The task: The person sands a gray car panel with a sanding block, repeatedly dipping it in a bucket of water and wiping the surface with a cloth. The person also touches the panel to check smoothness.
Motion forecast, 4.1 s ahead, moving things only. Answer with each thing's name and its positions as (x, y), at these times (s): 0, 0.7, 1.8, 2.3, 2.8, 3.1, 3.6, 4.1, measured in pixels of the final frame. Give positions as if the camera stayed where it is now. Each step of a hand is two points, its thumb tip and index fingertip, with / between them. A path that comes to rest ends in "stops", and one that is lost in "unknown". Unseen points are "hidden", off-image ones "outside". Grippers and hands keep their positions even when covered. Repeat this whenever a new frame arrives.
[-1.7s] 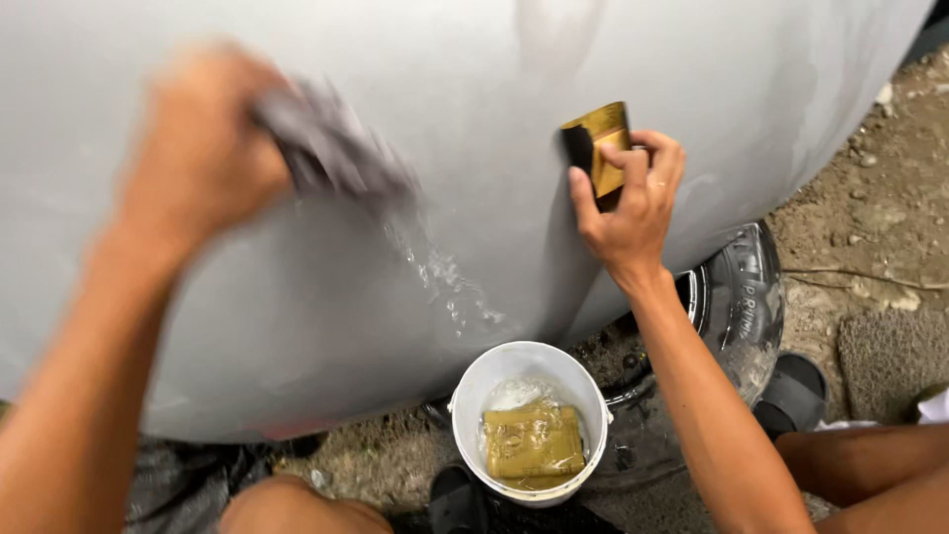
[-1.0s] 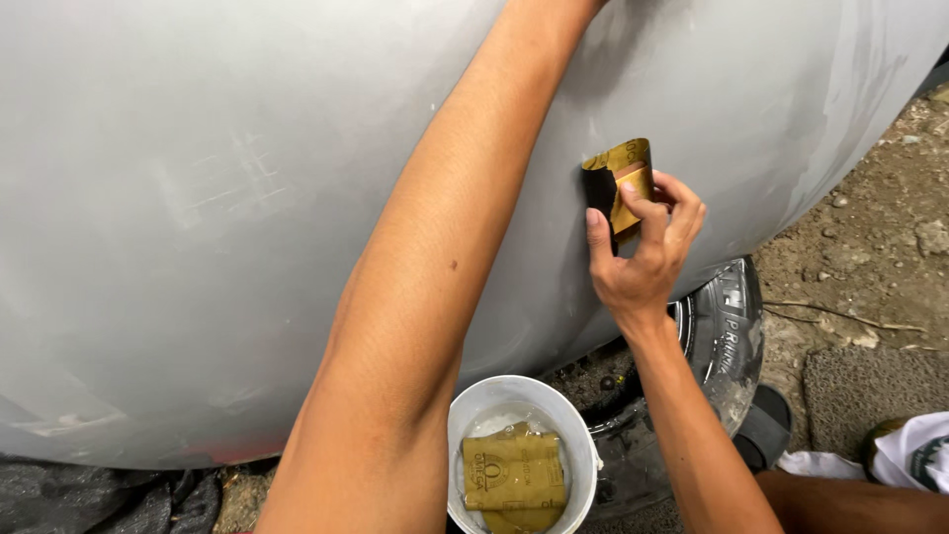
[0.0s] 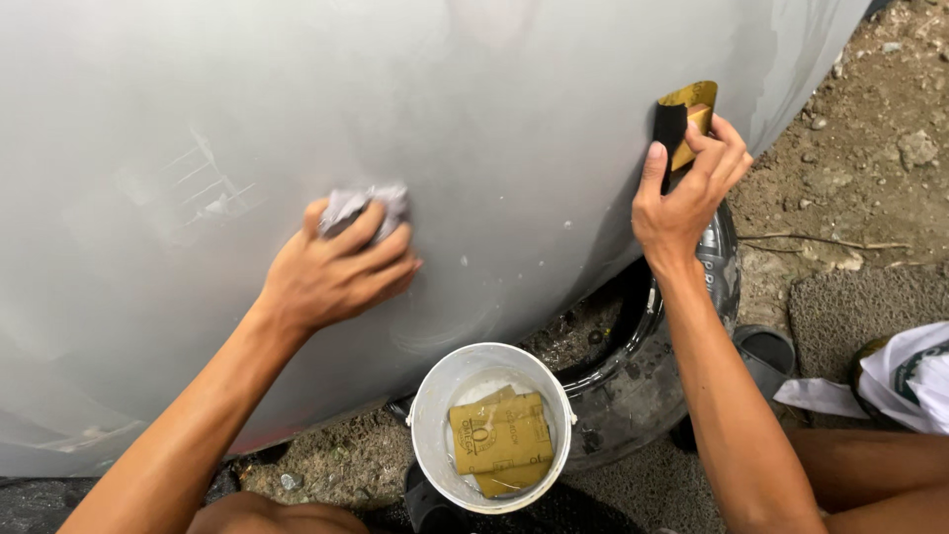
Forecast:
black and yellow sanding block: (684, 129) (617, 128) (479, 184) (480, 158) (498, 145) (737, 98) outside outside
gray cloth: (365, 217) (456, 95) (419, 143) (419, 143) (462, 108) (693, 43) outside outside
small white bucket: (491, 427) (491, 427) (491, 427) (520, 384) (544, 350) (622, 309) outside outside
left hand: (410, 271)/(409, 252) (482, 165)/(511, 90) (405, 375)/(380, 371) unknown
right hand: (656, 148)/(686, 138) (588, 147)/(627, 130) (483, 190)/(492, 163) (483, 177)/(486, 160) (546, 192)/(496, 160) (763, 123)/(735, 125) outside outside

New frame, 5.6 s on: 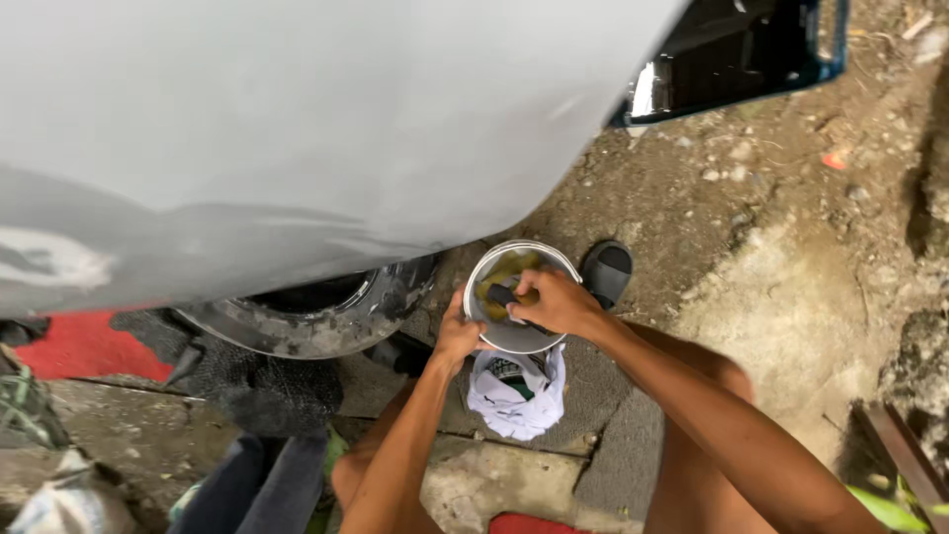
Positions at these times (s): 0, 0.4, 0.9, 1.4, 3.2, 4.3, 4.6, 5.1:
black and yellow sanding block: (512, 303) (476, 294) (462, 296) (464, 299) (717, 104) (668, 128) (609, 143) (537, 165)
gray cloth: hidden hidden hidden (464, 295) hidden (526, 159) (437, 218) (413, 269)
small white bucket: (522, 297) (497, 300) (480, 301) (463, 322) stops
left hand: (482, 326)/(474, 284) (462, 307)/(461, 266) (450, 298)/(448, 294) (458, 317)/(464, 263) unknown
right hand: (511, 315)/(522, 300) (486, 310)/(466, 287) (468, 311)/(473, 293) (459, 304)/(465, 293) (722, 123)/(712, 73) (687, 122)/(689, 115) (628, 119)/(642, 108) (544, 175)/(557, 161)

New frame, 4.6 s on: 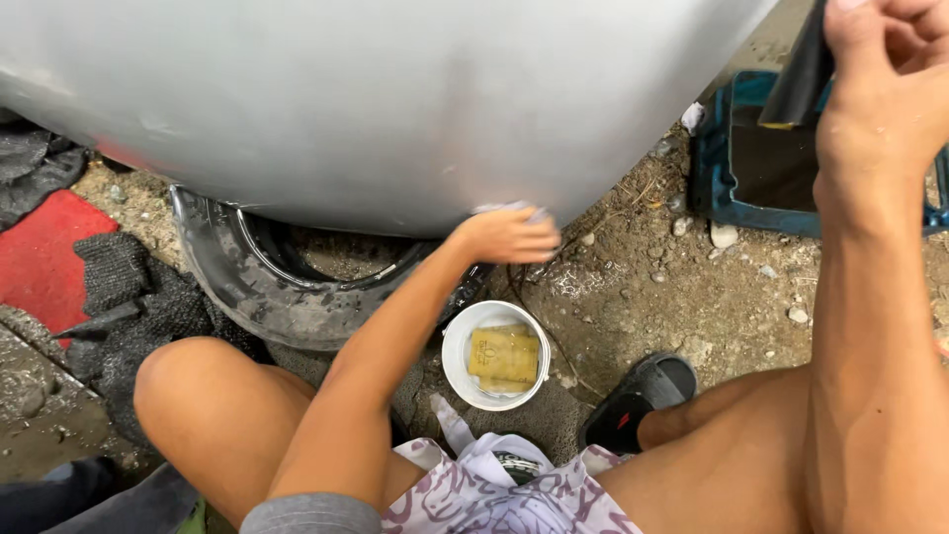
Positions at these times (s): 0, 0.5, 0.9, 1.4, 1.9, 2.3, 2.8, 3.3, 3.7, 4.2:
black and yellow sanding block: (804, 71) (732, 51) (651, 69) (549, 147) (554, 155) (611, 130) (569, 155) (540, 184) (563, 214) (579, 243)
gray cloth: (519, 225) (472, 260) (499, 355) stops
left hand: (527, 242)/(551, 242) (482, 290)/(488, 282) (504, 375)/(520, 360) (433, 126)/(373, 49) (423, 113)/(375, 57) (417, 121)/(368, 65) (417, 121)/(367, 66) (422, 120)/(373, 68) (430, 122)/(381, 76) (438, 124)/(392, 86)
right hand: (851, 17)/(859, 25) (734, 68)/(756, 50) (631, 112)/(675, 69) (541, 173)/(564, 153) (539, 170)/(577, 155) (571, 160)/(612, 152) (542, 188)/(575, 178) (522, 208)/(547, 197) (557, 242)/(559, 223) (587, 263)/(568, 247)

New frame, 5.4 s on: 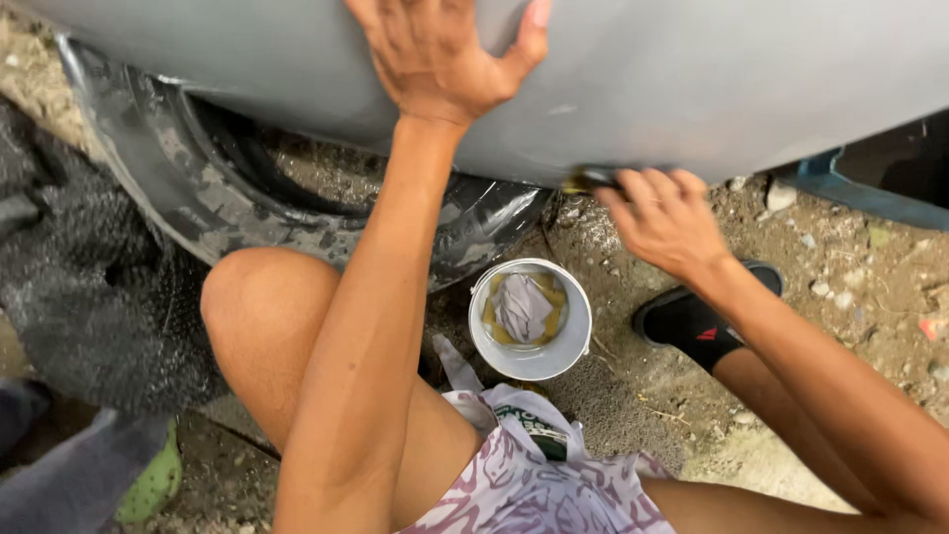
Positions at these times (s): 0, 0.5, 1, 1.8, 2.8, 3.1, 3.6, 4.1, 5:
black and yellow sanding block: (601, 181) (595, 178) (554, 157) (568, 149) outside outside (876, 72) (745, 16) outside
right hand: (620, 209)/(604, 192) (618, 210)/(602, 189) (585, 193)/(568, 172) (591, 166)/(588, 143) outside outside (814, 58)/(893, 58) (687, 59)/(757, 22) unknown

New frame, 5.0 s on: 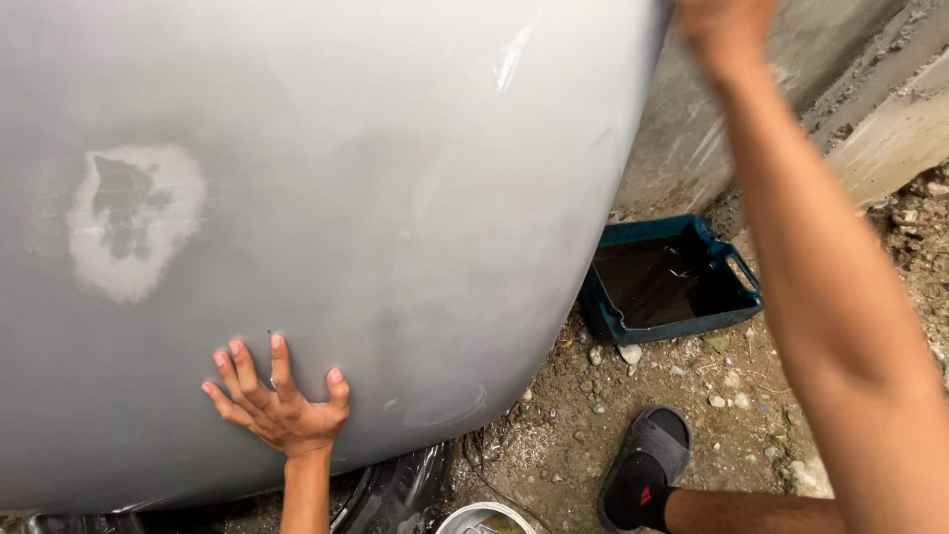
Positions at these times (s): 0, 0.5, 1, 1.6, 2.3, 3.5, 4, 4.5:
black and yellow sanding block: (639, 161) (755, 54) outside outside (560, 278) (453, 353) (464, 343) (473, 330)
left hand: (330, 367)/(274, 333) (335, 360)/(281, 327) (343, 355)/(288, 334) (352, 355)/(298, 335) (340, 355)/(285, 324) (336, 361)/(277, 329) stops

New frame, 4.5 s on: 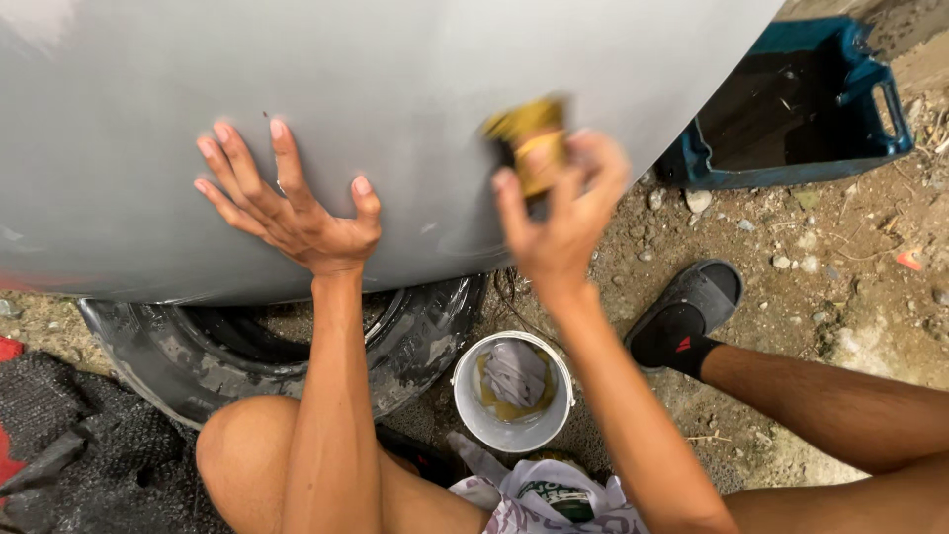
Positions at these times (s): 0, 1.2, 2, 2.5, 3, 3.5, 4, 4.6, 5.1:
black and yellow sanding block: (531, 145) (507, 234) (509, 270) (451, 280) (424, 255) (543, 252) (579, 235) (627, 170) (638, 179)
right hand: (510, 187)/(555, 165) (481, 253)/(514, 244) (515, 265)/(516, 270) (463, 273)/(459, 284) (452, 254)/(438, 260) (568, 244)/(564, 259) (565, 235)/(587, 242) (589, 181)/(623, 183) (592, 193)/(624, 183)

